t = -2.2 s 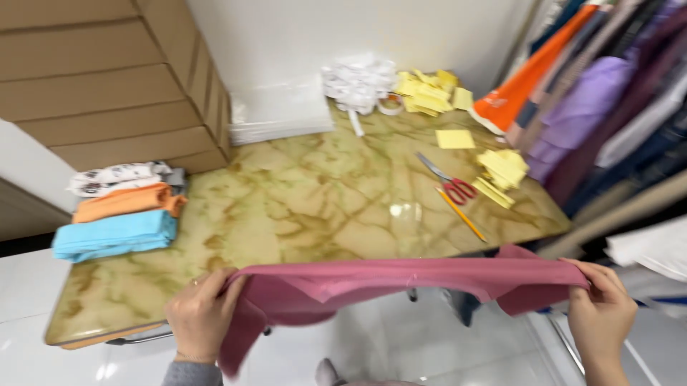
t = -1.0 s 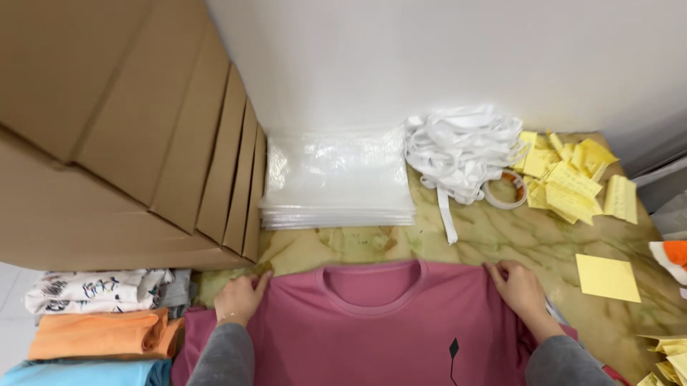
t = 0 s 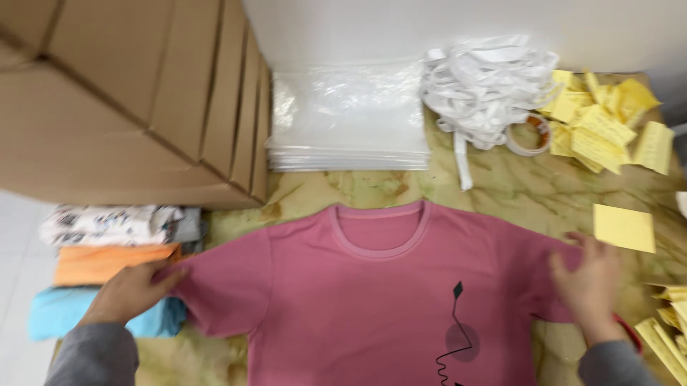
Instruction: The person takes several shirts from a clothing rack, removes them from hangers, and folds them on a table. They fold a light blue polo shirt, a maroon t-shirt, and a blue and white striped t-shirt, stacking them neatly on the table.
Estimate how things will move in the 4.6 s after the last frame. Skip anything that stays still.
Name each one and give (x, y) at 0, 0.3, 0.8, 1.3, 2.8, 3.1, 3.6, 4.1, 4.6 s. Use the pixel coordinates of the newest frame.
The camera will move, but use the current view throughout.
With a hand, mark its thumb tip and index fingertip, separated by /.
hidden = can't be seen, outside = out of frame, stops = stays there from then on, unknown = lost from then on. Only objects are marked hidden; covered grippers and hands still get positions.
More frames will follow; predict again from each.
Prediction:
maroon t-shirt: (389, 322) (383, 332) (389, 339) (406, 332) (404, 341) (400, 349) (397, 326) (390, 323) (390, 337)
left hand: (187, 269)/(174, 281) (212, 264)/(193, 272) (382, 311)/(378, 282) (319, 266)/(306, 236) (426, 270)/(429, 276) (419, 287)/(411, 269) (290, 250)/(264, 232) (280, 241)/(282, 230) (292, 273)/(290, 255)
right hand: (555, 254)/(568, 236) (379, 302)/(378, 281) (395, 289)/(386, 274) (353, 304)/(341, 279) (456, 344)/(450, 311) (462, 335)/(456, 323) (501, 245)/(518, 226) (483, 230)/(485, 216) (489, 261)/(489, 243)

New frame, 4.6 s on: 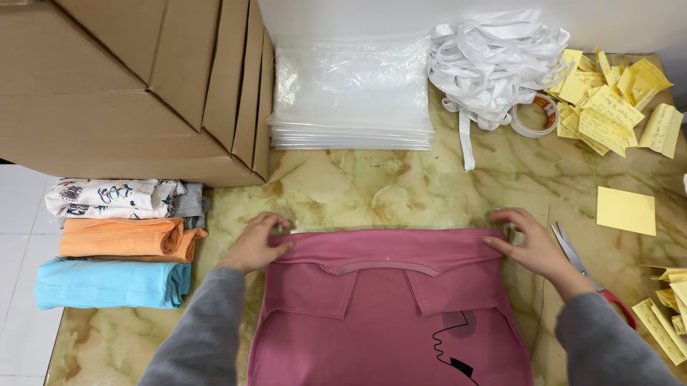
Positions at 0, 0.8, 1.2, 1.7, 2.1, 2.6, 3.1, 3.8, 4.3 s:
maroon t-shirt: (386, 311) (385, 328) (385, 353) (384, 362) outside outside (380, 384) stops
left hand: (291, 247)/(290, 230) (290, 287)/(291, 264) (264, 316)/(277, 309) (277, 331)/(284, 302) outside/(275, 367) (279, 377)/(276, 346) (270, 380)/(261, 364) (266, 382)/(264, 366) (269, 361)/(272, 341)
right hand: (487, 240)/(488, 222) (480, 281)/(480, 262) (511, 305)/(501, 300) (487, 329)/(483, 295) outside/(499, 369) (498, 379)/(500, 359) (492, 375)/(497, 355) (497, 359)/(499, 344) (487, 363)/(483, 343)

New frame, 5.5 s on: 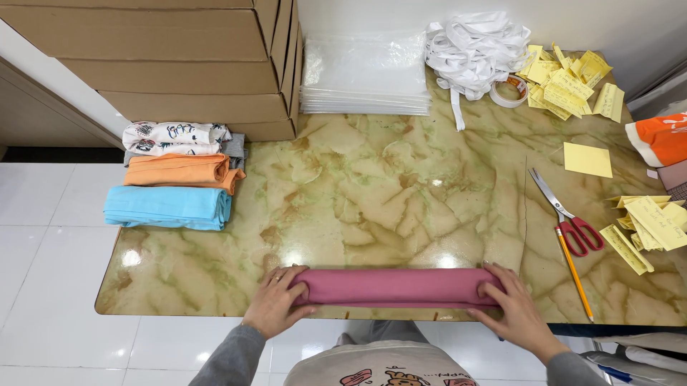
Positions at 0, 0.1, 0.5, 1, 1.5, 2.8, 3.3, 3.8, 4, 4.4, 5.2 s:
maroon t-shirt: (395, 287) (394, 290) (391, 275) (382, 273) (429, 263) (265, 265) (155, 237) (163, 151) (147, 148) (147, 148) hidden
left hand: (317, 310)/(302, 298) (309, 293)/(306, 292) (310, 288)/(302, 270) (294, 293)/(285, 274) (471, 293)/(462, 267) (232, 278)/(204, 278) (83, 239)/(88, 234) (135, 161)/(121, 161) (122, 164)/(90, 148) (230, 179)/(229, 165) (565, 280)/(573, 276)
right hand: (472, 312)/(483, 299) (484, 298)/(485, 296) (479, 276)/(483, 264) (406, 282)/(404, 254) (412, 275)/(402, 279) (307, 248)/(310, 234) (226, 229)/(238, 214) (195, 138)/(224, 145) (222, 151)/(240, 150) (379, 217)/(378, 212) outside

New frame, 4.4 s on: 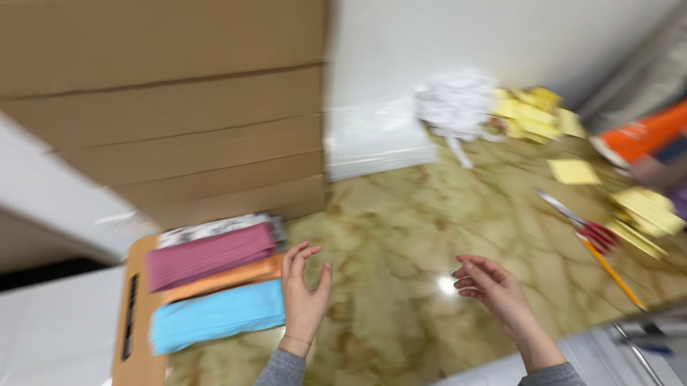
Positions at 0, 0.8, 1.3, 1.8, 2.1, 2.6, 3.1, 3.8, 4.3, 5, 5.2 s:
left hand: (324, 265)/(320, 252) (646, 281)/(649, 276) outside outside outside outside outside outside outside outside outside
right hand: (467, 266)/(458, 261) outside outside outside outside outside outside outside outside outside outside

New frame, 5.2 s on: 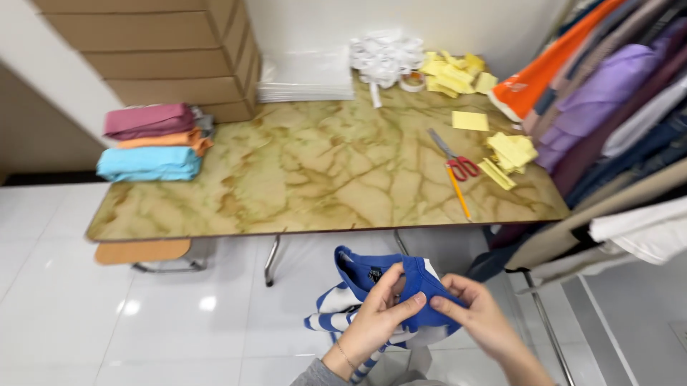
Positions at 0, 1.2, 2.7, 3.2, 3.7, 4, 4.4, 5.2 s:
blue and white striped t-shirt: (381, 300) (374, 300) (331, 154) (332, 153) (331, 164) (326, 145) (330, 145) (351, 195)
left hand: (425, 294)/(428, 268) (248, 283)/(256, 270) (239, 112)/(236, 121) (252, 125)/(245, 141) (199, 152)/(194, 144) (210, 116)/(212, 125) (319, 125)/(321, 132) (274, 146)/(266, 132)
right hand: (430, 300)/(438, 302) (527, 261)/(495, 255) (411, 109)/(418, 111) (400, 120)/(408, 129) (340, 144)/(344, 128) (344, 144)/(347, 132) (345, 146)/(346, 133) (467, 147)/(488, 146)

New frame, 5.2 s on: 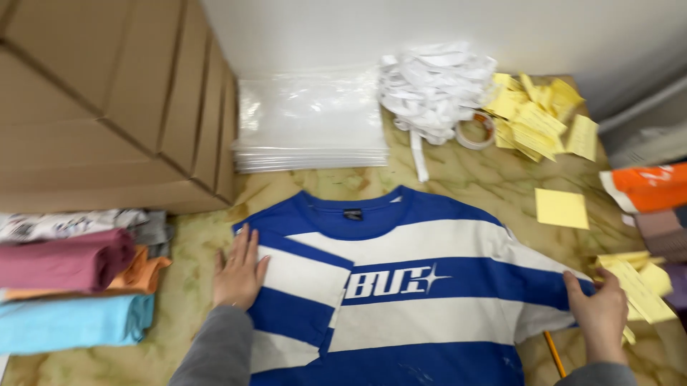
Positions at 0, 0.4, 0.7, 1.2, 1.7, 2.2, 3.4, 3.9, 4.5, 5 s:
blue and white striped t-shirt: (381, 306) (384, 306) (385, 309) (376, 323) (371, 317) (367, 308) (366, 314) (365, 315) (373, 310) (367, 303)
left hand: (269, 259)/(255, 231) (328, 251)/(335, 235) (407, 272)/(411, 272) (418, 292)/(384, 263) (374, 262)/(368, 261) (377, 278)/(378, 275) (360, 252)/(357, 253) (386, 255)/(372, 267) (254, 235)/(225, 229) (254, 230)/(250, 218)
right hand: (568, 273)/(599, 270) (544, 274)/(591, 287) (585, 274)/(602, 284) (437, 376)/(427, 329) (473, 271)/(475, 251) (462, 224)/(462, 217) (466, 217)/(467, 211) (488, 357)/(472, 310) (485, 249)/(502, 222) (472, 223)/(473, 213)

